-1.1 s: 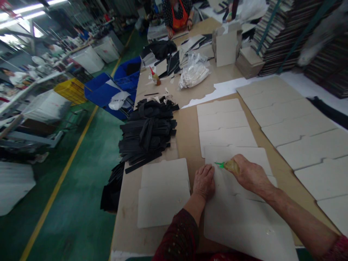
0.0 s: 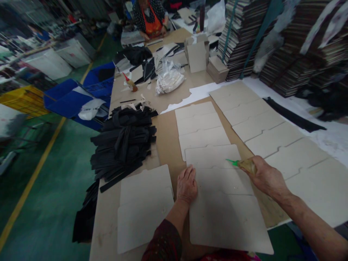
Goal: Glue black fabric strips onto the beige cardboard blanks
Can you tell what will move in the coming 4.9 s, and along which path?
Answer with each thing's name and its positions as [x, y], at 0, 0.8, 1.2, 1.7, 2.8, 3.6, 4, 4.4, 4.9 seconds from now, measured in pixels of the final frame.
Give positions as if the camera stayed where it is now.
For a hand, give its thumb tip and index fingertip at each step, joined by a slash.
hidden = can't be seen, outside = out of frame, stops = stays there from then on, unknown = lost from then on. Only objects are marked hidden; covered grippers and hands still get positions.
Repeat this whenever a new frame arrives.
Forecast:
glue bottle with green nozzle: [246, 165] [246, 167] [254, 163] [213, 148] [197, 147] [201, 143] [236, 136] [230, 141] [232, 139]
left hand: [191, 180]/[196, 169] [191, 180]/[196, 169] [191, 179]/[195, 170] [188, 162]/[191, 152] [190, 161]/[190, 153] [189, 161]/[190, 153] stops
right hand: [245, 166]/[249, 165] [242, 166]/[249, 166] [247, 162]/[254, 164] [208, 150]/[215, 149] [198, 147]/[199, 146] [199, 144]/[203, 143] [229, 136]/[238, 136] [227, 142]/[233, 140] [230, 140]/[234, 139]

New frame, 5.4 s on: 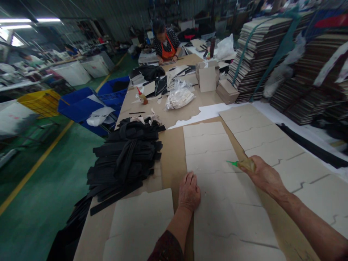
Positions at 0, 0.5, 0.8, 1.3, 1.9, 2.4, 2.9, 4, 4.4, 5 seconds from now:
glue bottle with green nozzle: [246, 165] [238, 146] [234, 144] [236, 142] [235, 141] [236, 142] [234, 140] [202, 145] [205, 146] [203, 131]
left hand: [194, 185]/[197, 176] [190, 165]/[194, 159] [188, 166]/[193, 158] [189, 166]/[193, 158] stops
right hand: [241, 165]/[248, 165] [233, 146]/[240, 147] [229, 145]/[236, 145] [232, 144]/[238, 143] [231, 142]/[236, 142] [232, 145]/[237, 144] [231, 142]/[236, 141] [203, 145]/[204, 144] [203, 147]/[207, 146] [200, 133]/[205, 132]

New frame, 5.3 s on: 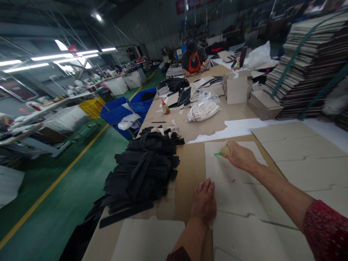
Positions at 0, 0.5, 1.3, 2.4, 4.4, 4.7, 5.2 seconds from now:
glue bottle with green nozzle: [225, 152] [227, 149] [241, 145] [266, 150] hidden hidden hidden
left hand: [210, 199]/[214, 184] [209, 198]/[214, 184] [209, 198]/[214, 183] [208, 195]/[213, 183] [225, 195]/[225, 188] outside outside
right hand: [223, 154]/[226, 150] [227, 152]/[228, 148] [235, 146]/[242, 143] [263, 154]/[268, 151] unknown

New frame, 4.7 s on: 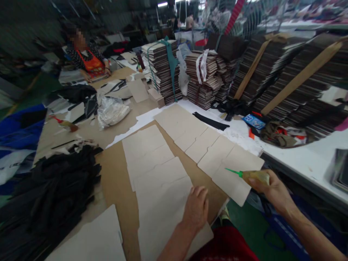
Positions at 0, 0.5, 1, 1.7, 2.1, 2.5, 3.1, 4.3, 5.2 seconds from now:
glue bottle with green nozzle: [254, 178] [261, 181] [259, 181] [253, 180] [253, 183] [253, 179] [260, 165] [264, 160] [235, 165]
left hand: [204, 199]/[208, 189] [218, 179]/[219, 177] stops
right hand: [249, 178]/[257, 177] [261, 182]/[261, 180] [259, 180]/[259, 182] [256, 181]/[256, 184] [255, 183]/[255, 186] [254, 179]/[255, 182] [259, 166]/[261, 165] [262, 159]/[264, 160] [234, 165]/[235, 165]

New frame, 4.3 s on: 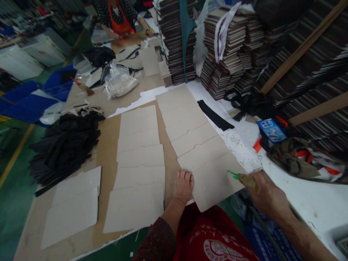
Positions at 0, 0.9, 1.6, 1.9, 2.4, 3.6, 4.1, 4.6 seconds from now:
glue bottle with green nozzle: [247, 181] [209, 175] [207, 172] [204, 173] [238, 154] [232, 157] [232, 152] [197, 152]
left hand: [190, 177]/[192, 176] [191, 178]/[192, 176] [191, 179]/[192, 177] [191, 178]/[192, 177] [182, 177]/[186, 170] [181, 171]/[184, 164] [180, 171]/[184, 164] [180, 160]/[181, 153]
right hand: [244, 180]/[248, 181] [206, 175]/[210, 174] [210, 172]/[209, 173] [204, 172]/[206, 174] [230, 154]/[240, 153] [230, 157]/[235, 158] [225, 152]/[234, 153] [194, 152]/[199, 150]

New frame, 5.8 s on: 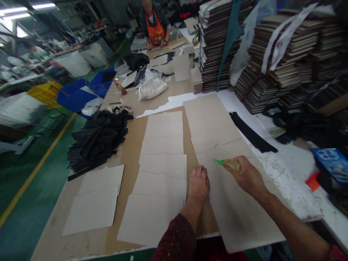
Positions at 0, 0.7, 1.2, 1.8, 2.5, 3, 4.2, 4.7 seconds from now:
glue bottle with green nozzle: [231, 165] [261, 160] [261, 159] [256, 153] [225, 149] [214, 148] [236, 136] [247, 139]
left hand: [205, 177]/[207, 169] [203, 177]/[205, 167] [203, 177]/[205, 167] [202, 177]/[205, 167] [202, 162]/[203, 154] [203, 162]/[204, 154] [201, 161]/[203, 155] [195, 150]/[196, 141]
right hand: [229, 164]/[235, 164] [254, 160]/[263, 161] [258, 159]/[265, 160] [249, 153]/[257, 155] [222, 150]/[228, 148] [213, 148]/[215, 148] [228, 137]/[236, 136] [240, 139]/[249, 140]

